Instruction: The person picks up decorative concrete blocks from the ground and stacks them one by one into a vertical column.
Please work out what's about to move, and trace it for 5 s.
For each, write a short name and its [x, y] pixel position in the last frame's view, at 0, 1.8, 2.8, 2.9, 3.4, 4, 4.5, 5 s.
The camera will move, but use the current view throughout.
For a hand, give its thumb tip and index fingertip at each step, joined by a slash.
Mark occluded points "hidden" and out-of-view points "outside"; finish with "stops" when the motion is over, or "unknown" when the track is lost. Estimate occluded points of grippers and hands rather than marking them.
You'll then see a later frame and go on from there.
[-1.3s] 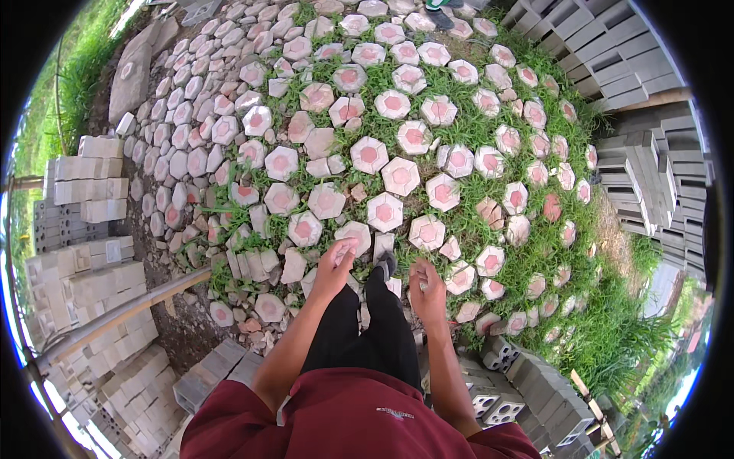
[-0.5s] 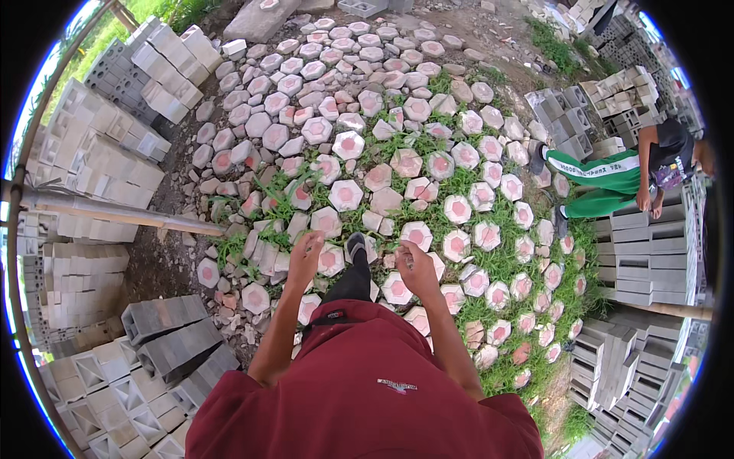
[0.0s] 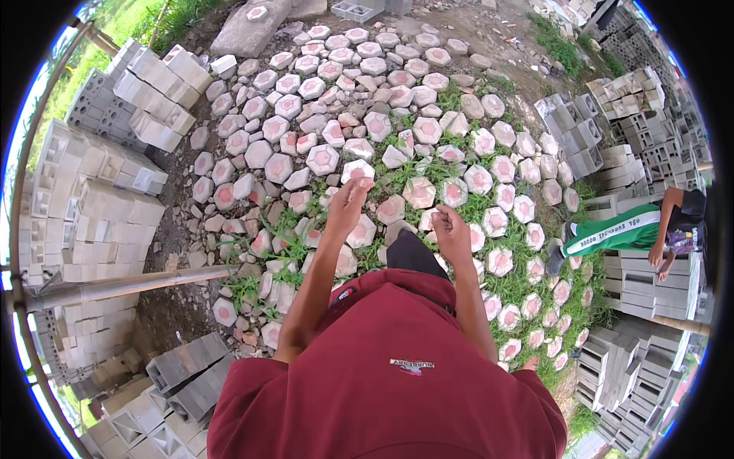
left hand: [364, 185]/[368, 184] [319, 16]/[317, 22] outside outside outside outside outside outside
right hand: [437, 218]/[440, 209] [346, 6]/[349, 8] outside outside outside outside outside outside

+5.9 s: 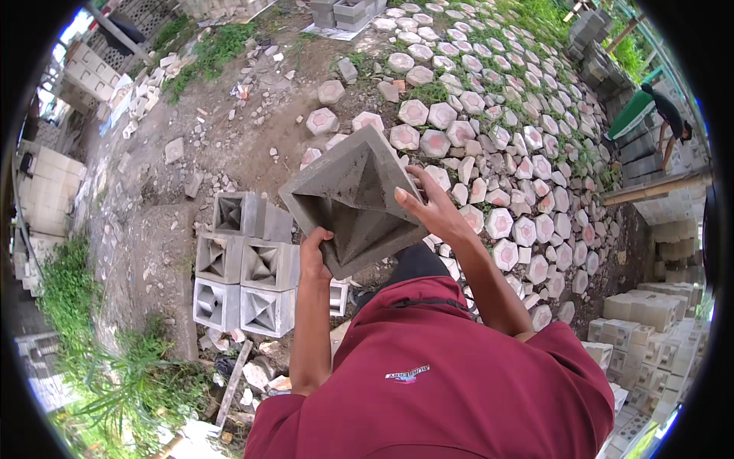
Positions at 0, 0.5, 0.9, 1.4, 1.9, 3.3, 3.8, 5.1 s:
gray square concrete block with star pattern: [356, 202] [459, 133] [520, 116] [547, 82] [555, 72] [616, 93] [618, 71] [630, 72]
left hand: [326, 233]/[335, 222] [418, 142]/[418, 143] [473, 86]/[477, 101] [515, 61]/[514, 74] [527, 65]/[523, 68] [598, 85]/[596, 85] [603, 64]/[603, 64] [622, 67]/[623, 68]
right hand: [398, 194]/[406, 172] [491, 139]/[488, 146] [548, 142]/[538, 151] [567, 105]/[561, 121] [569, 89]/[565, 107] [619, 107]/[616, 113] [621, 86]/[621, 91] [633, 82]/[632, 89]

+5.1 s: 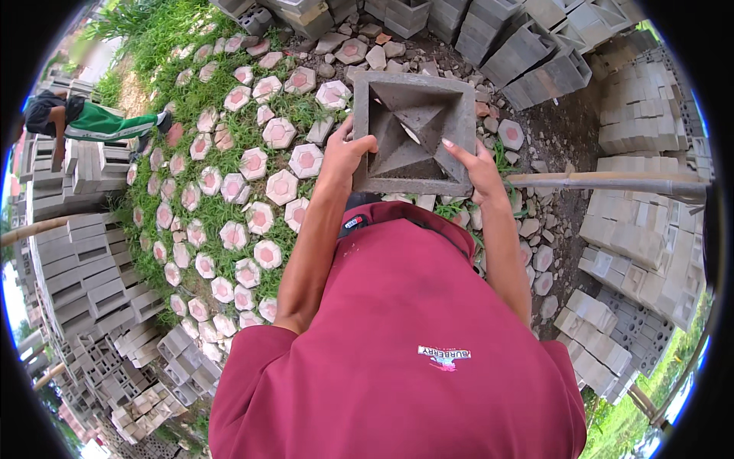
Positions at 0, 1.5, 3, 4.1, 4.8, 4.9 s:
gray square concrete block with star pattern: [414, 133] [422, 13] [413, 1] stops
left hand: [374, 142]/[374, 123] [403, 8]/[398, 9] outside/[395, 2] outside/[399, 7] [379, 7]/[377, 13] [377, 13]/[375, 17]
right hand: [449, 143]/[453, 136] [437, 24]/[438, 28] [419, 10]/[423, 15] [420, 6]/[426, 8] outside outside

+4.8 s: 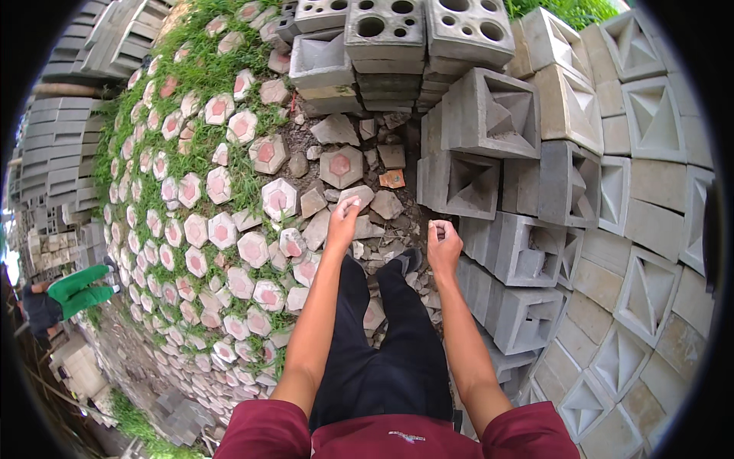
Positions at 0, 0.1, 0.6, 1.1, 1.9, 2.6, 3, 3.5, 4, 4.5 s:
left hand: [357, 201]/[358, 197] [337, 214]/[340, 208] [242, 279]/[244, 271] [186, 342]/[191, 335] [164, 384]/[169, 380] [164, 412]/[167, 409] [166, 424]/[168, 422] [164, 430]/[167, 429] [179, 444]/[181, 442] outside/[186, 458]
right hand: [434, 224]/[435, 226] [422, 225]/[425, 226] [291, 232]/[297, 220] [170, 285]/[177, 284] [122, 333]/[122, 327] [136, 385]/[137, 381] [141, 398]/[142, 395] [144, 415]/[146, 414] [162, 432]/[162, 430] [167, 447]/[167, 444]

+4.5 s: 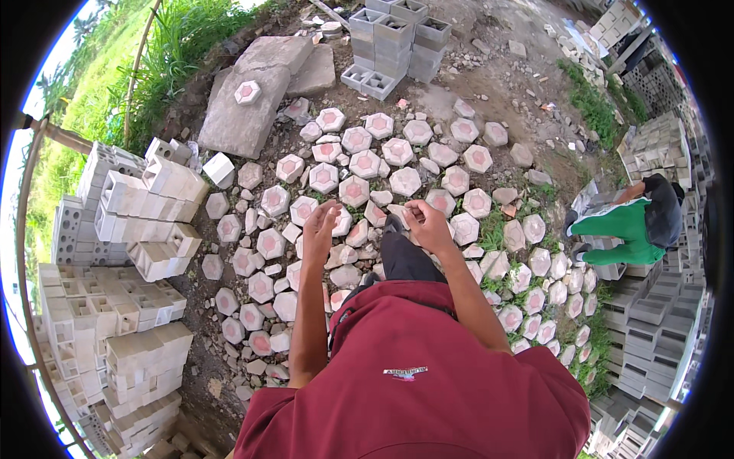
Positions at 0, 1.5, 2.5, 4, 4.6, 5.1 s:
gray square concrete block with star pattern: [408, 11] [408, 11] [408, 10] [406, 5] [389, 18] [376, 28]
left hand: [333, 211]/[336, 203] [375, 4]/[376, 8] [410, 19]/[401, 27] [411, 14]/[407, 16] [405, 25]/[395, 33] [395, 33]/[389, 51]
right hand: [406, 212]/[409, 208] [399, 10]/[401, 13] [420, 8]/[422, 5] outside [383, 5]/[379, 15] [362, 11]/[350, 25]

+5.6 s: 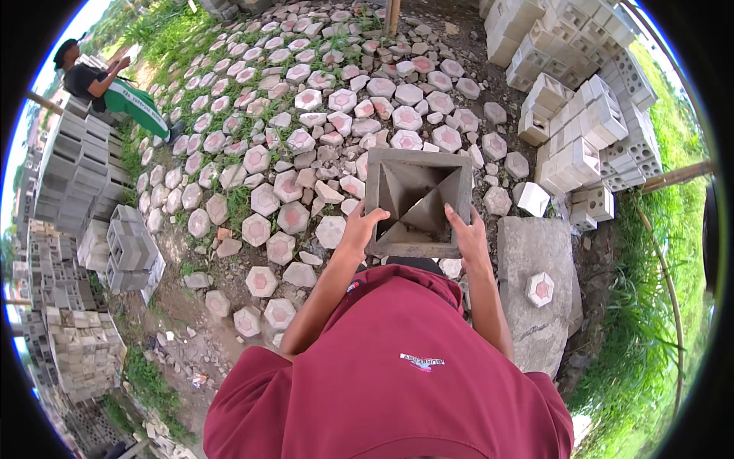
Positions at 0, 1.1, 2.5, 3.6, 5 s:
gray square concrete block with star pattern: [419, 202] [376, 111] [378, 21] outside outside
left hand: [385, 212]/[382, 205] [348, 129]/[346, 127] [359, 30]/[357, 31] outside/[310, 2] outside
right hand: [447, 209]/[459, 204] [414, 114]/[420, 104] [406, 21]/[404, 21] outside outside

